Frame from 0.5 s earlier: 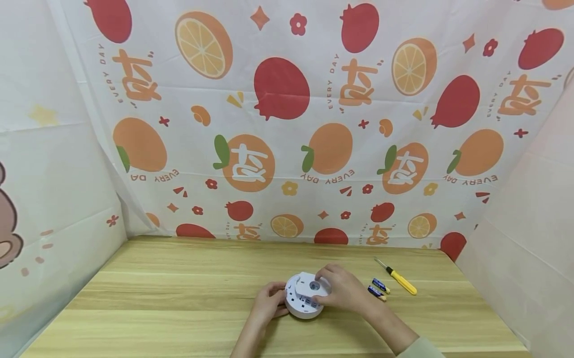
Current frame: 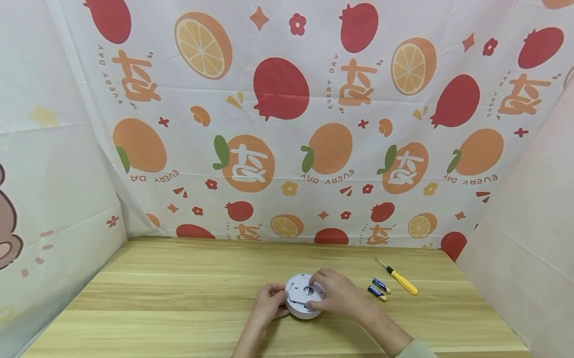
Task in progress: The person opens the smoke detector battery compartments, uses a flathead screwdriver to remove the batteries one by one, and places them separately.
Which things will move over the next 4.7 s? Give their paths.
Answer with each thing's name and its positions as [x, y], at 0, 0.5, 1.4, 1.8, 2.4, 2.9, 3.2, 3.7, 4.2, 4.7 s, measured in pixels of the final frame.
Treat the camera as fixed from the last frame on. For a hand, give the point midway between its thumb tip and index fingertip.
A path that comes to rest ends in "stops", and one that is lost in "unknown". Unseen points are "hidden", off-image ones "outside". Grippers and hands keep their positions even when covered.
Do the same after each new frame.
right hand: [294, 298] [292, 299] [307, 291] stops

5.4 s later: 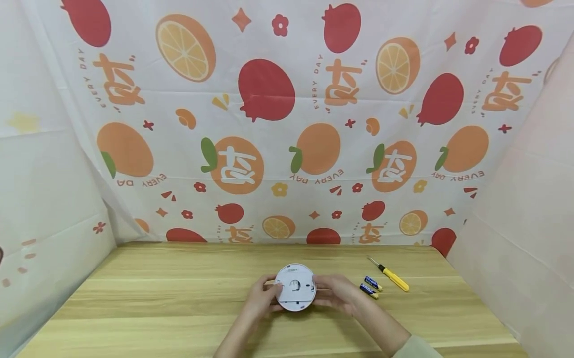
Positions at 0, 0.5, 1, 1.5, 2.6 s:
left hand: [265, 283] [268, 275] [268, 274] [268, 281] [269, 300]
right hand: [297, 283] [300, 277] [296, 278] [297, 277] [284, 298]

